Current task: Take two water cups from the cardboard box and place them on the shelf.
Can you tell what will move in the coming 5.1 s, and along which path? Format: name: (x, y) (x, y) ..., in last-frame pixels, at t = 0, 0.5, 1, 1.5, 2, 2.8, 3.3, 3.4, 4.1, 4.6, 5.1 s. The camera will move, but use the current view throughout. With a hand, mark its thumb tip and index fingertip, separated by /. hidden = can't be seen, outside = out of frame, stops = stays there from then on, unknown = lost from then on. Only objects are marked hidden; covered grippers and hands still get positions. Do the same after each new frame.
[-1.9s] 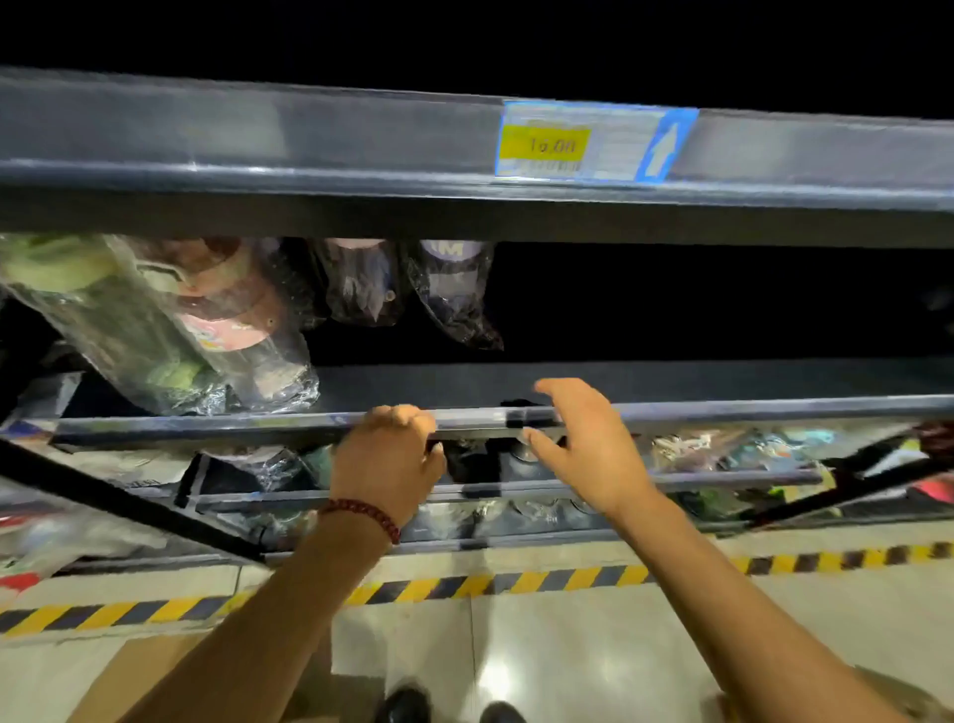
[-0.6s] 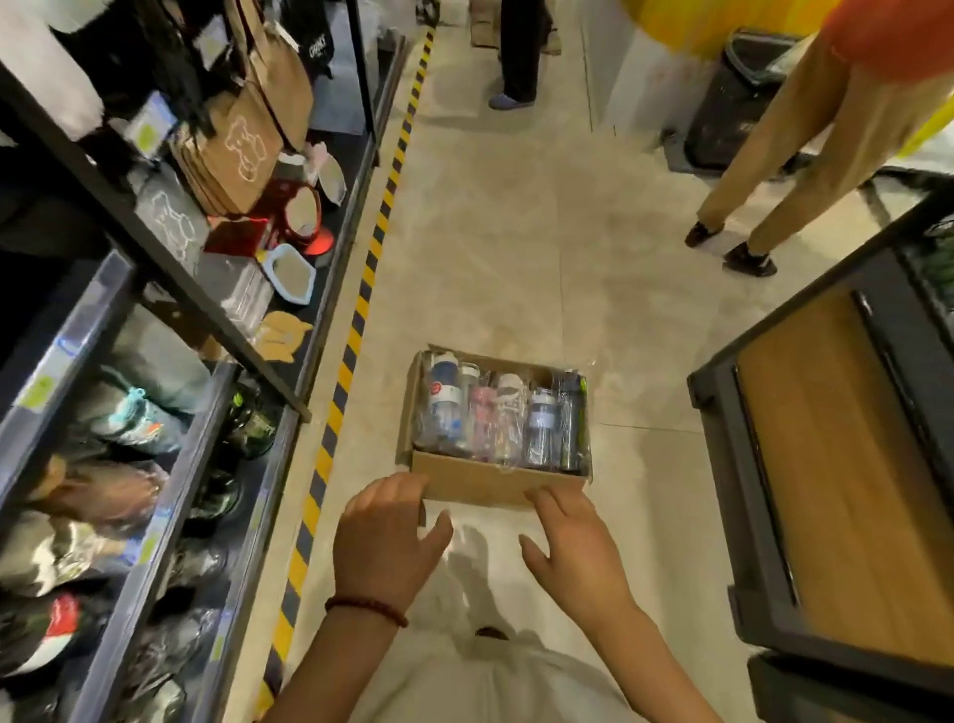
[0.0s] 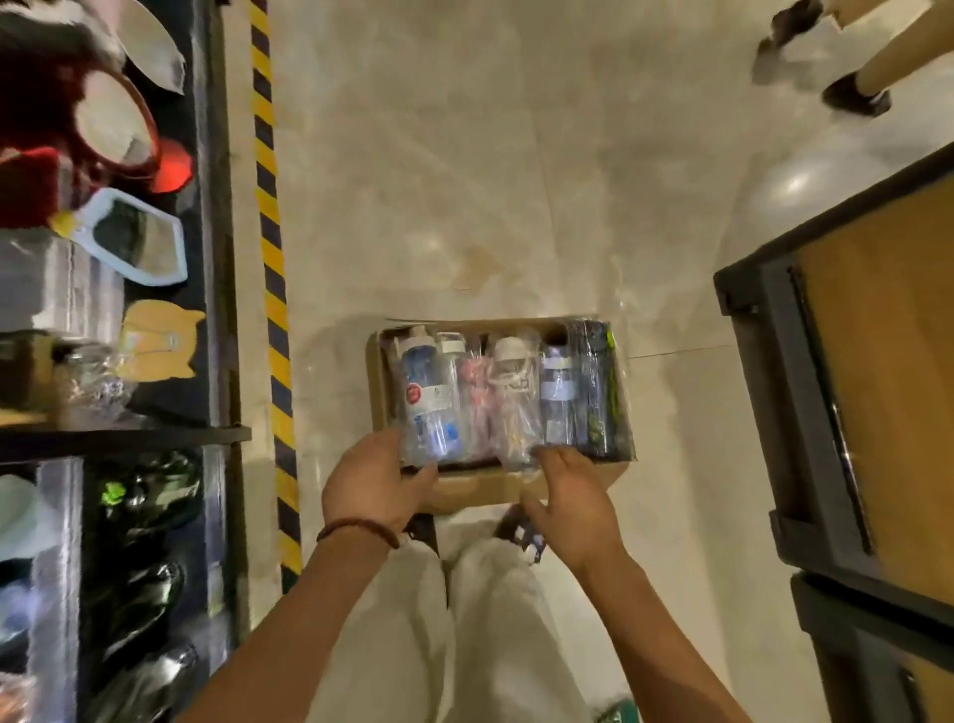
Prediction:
large clear bottle with blue and cream lid: (428, 397) (423, 397) (416, 404) (417, 385) (320, 390) outside hidden hidden hidden hidden hidden
large clear bottle with cream lid and loop handle: (514, 400) (513, 395) (515, 398) (515, 390) (593, 433) outside hidden hidden hidden hidden hidden
left hand: (436, 451)/(409, 427) (457, 394)/(416, 387) (449, 399)/(403, 391) (454, 387)/(408, 365) (374, 466)/(291, 353) unknown
right hand: (525, 485)/(528, 445) (506, 412)/(536, 383) (495, 408)/(535, 380) (495, 407)/(529, 363) (532, 495)/(636, 364) unknown

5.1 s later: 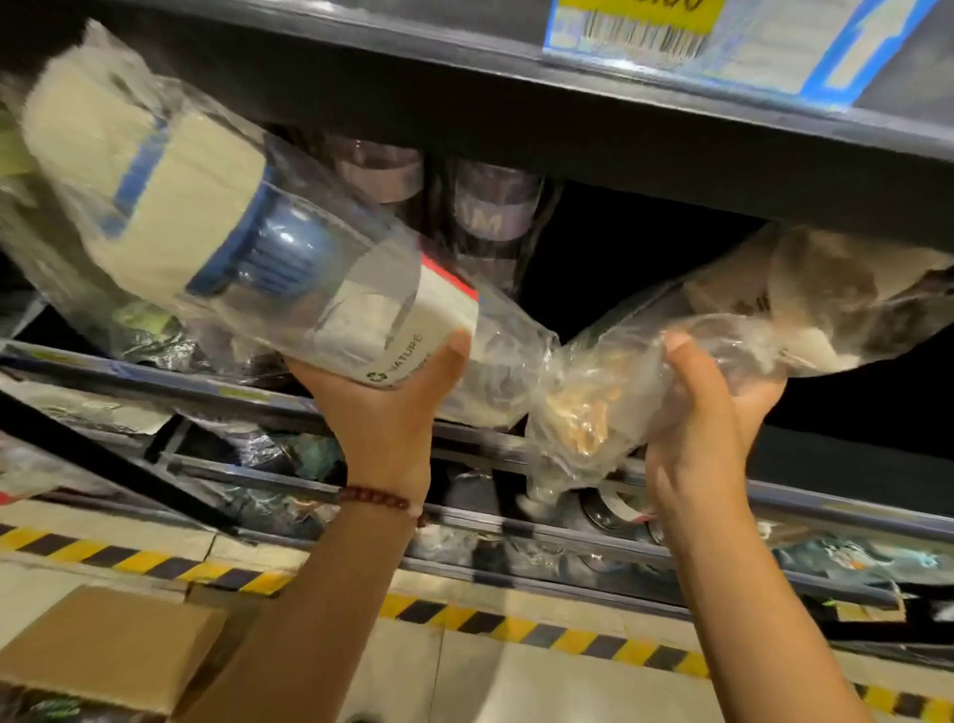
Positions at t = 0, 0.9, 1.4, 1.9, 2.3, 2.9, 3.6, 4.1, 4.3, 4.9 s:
large clear bottle with blue and cream lid: (320, 271) (397, 279) (344, 282) (349, 291) (338, 302) stops
large clear bottle with cream lid and loop handle: (715, 350) (543, 303) (496, 292) (492, 311) (472, 327) stops
left hand: (466, 328)/(330, 301) (457, 359)/(372, 299) (414, 345)/(311, 280) (398, 372)/(322, 307) outside/(473, 546) unknown
right hand: (658, 345)/(754, 332) (467, 349)/(561, 304) (430, 352)/(501, 310) (446, 367)/(510, 310) outside/(604, 637) unknown

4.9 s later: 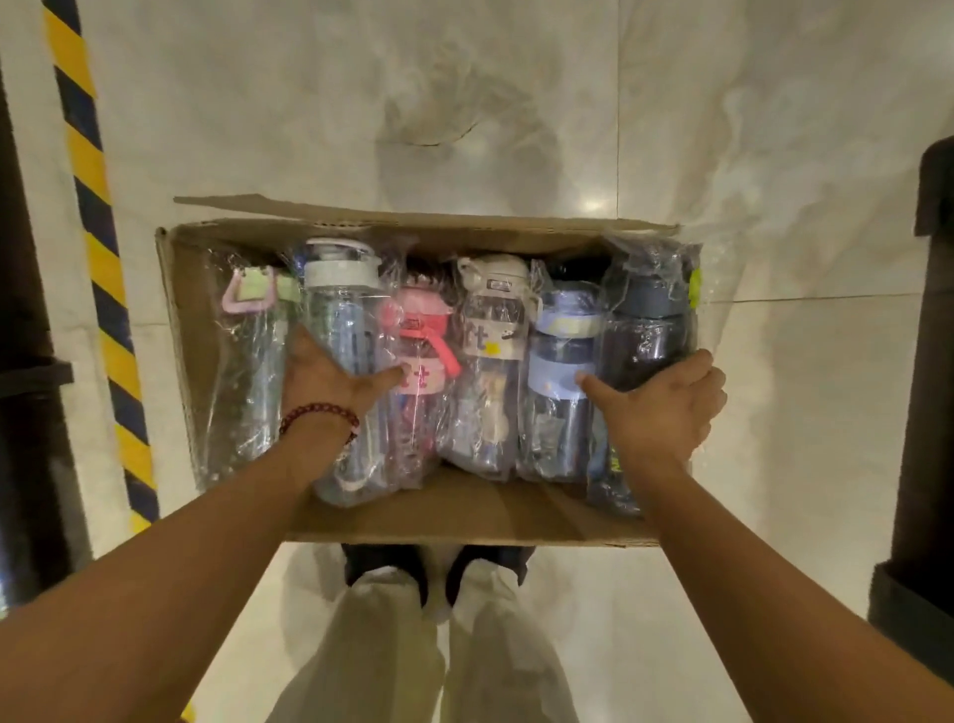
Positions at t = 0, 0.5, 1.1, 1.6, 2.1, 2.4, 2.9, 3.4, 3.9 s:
slim clear bottle with white lid: (347, 362) (336, 399) (356, 404) (281, 442) hidden hidden hidden hidden hidden
dark gray bottle with black lid: (644, 380) (647, 385) (641, 378) (482, 427) hidden hidden hidden hidden hidden
left hand: (405, 368)/(296, 321) (380, 381)/(304, 347) (398, 397)/(329, 355) (344, 415)/(247, 347) unknown
right hand: (580, 369)/(693, 354) (597, 365)/(684, 357) (581, 369)/(676, 350) (426, 398)/(526, 339) unknown

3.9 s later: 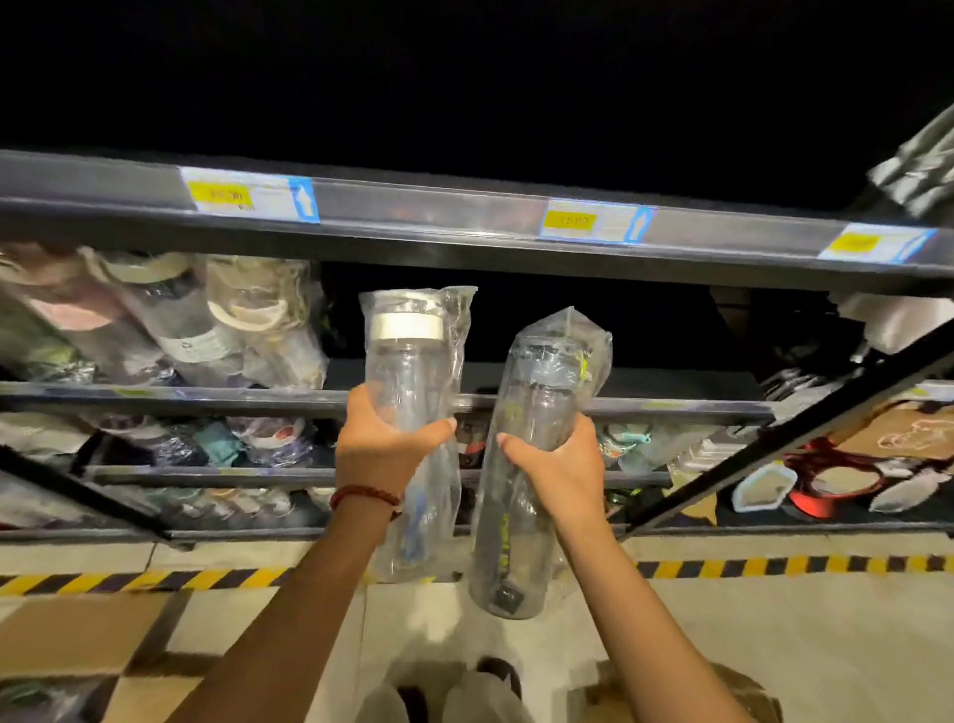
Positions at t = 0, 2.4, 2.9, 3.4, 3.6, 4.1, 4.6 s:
slim clear bottle with white lid: (410, 432) hidden hidden (391, 295) (391, 295) (391, 295) hidden
dark gray bottle with black lid: (529, 477) (496, 307) (456, 273) (464, 300) (464, 300) (464, 300) hidden
right hand: (501, 431)/(549, 409) (467, 342)/(482, 345) (436, 306)/(473, 273) (458, 330)/(486, 303) (486, 387)/(508, 353) outside/(677, 708) outside

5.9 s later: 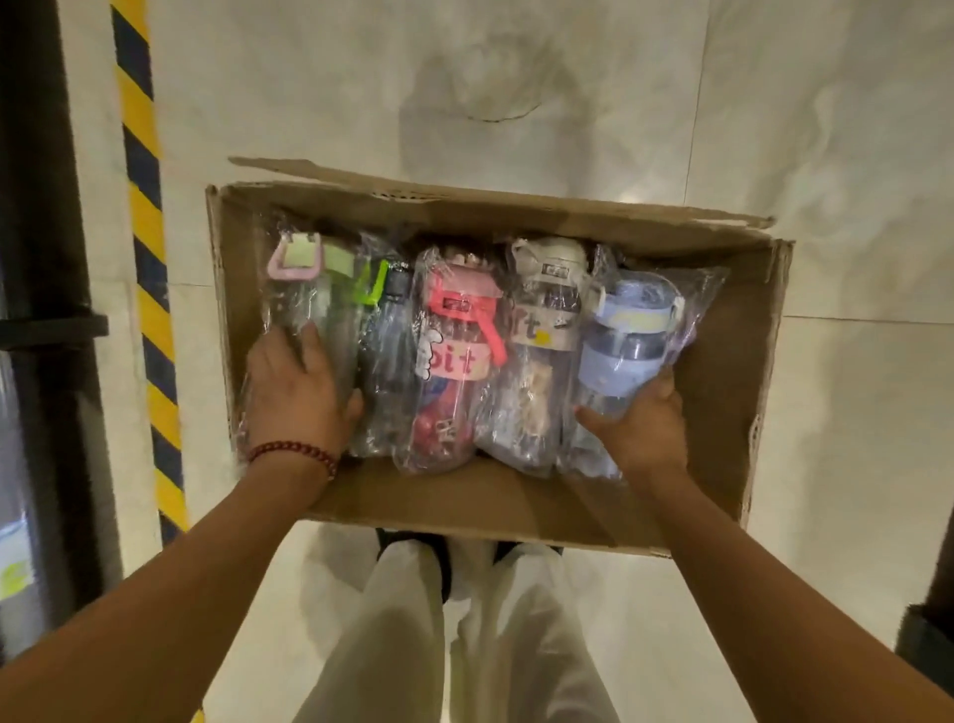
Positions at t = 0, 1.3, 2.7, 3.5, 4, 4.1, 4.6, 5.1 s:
green bottle with pink loop: (306, 340) (331, 362) hidden hidden hidden hidden hidden hidden
left hand: (352, 400)/(302, 336) (389, 357)/(304, 356) unknown
right hand: (571, 405)/(647, 369) (577, 377)/(649, 366) unknown

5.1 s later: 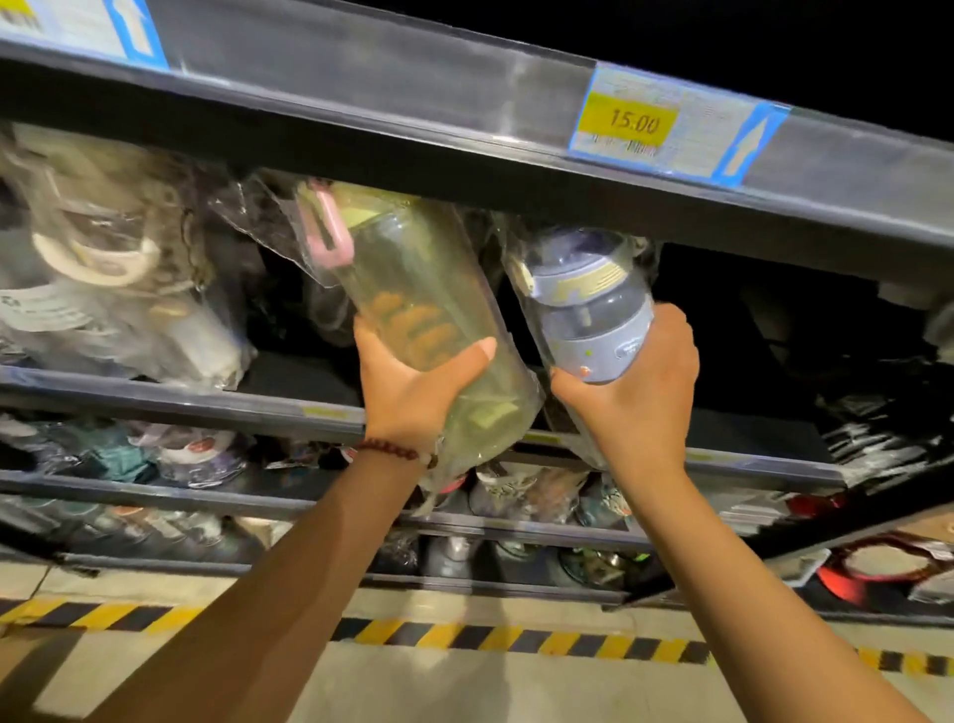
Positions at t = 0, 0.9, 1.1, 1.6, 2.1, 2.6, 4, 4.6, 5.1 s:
green bottle with pink loop: (432, 321) (344, 289) (345, 284) (331, 299) (327, 293) (327, 297) hidden hidden hidden
short bottle with light blue lid and band: (596, 340) (446, 320) (463, 320) (442, 321) (453, 320) (434, 317) hidden hidden hidden
left hand: (484, 350)/(411, 298) (363, 334)/(322, 274) (358, 331)/(322, 289) (359, 373)/(317, 296) (376, 342)/(305, 288) (362, 367)/(328, 305) unknown
right hand: (557, 367)/(619, 328) (393, 335)/(461, 321) (408, 336)/(479, 322) (385, 340)/(464, 310) (408, 370)/(473, 327) (388, 365)/(451, 339) unknown

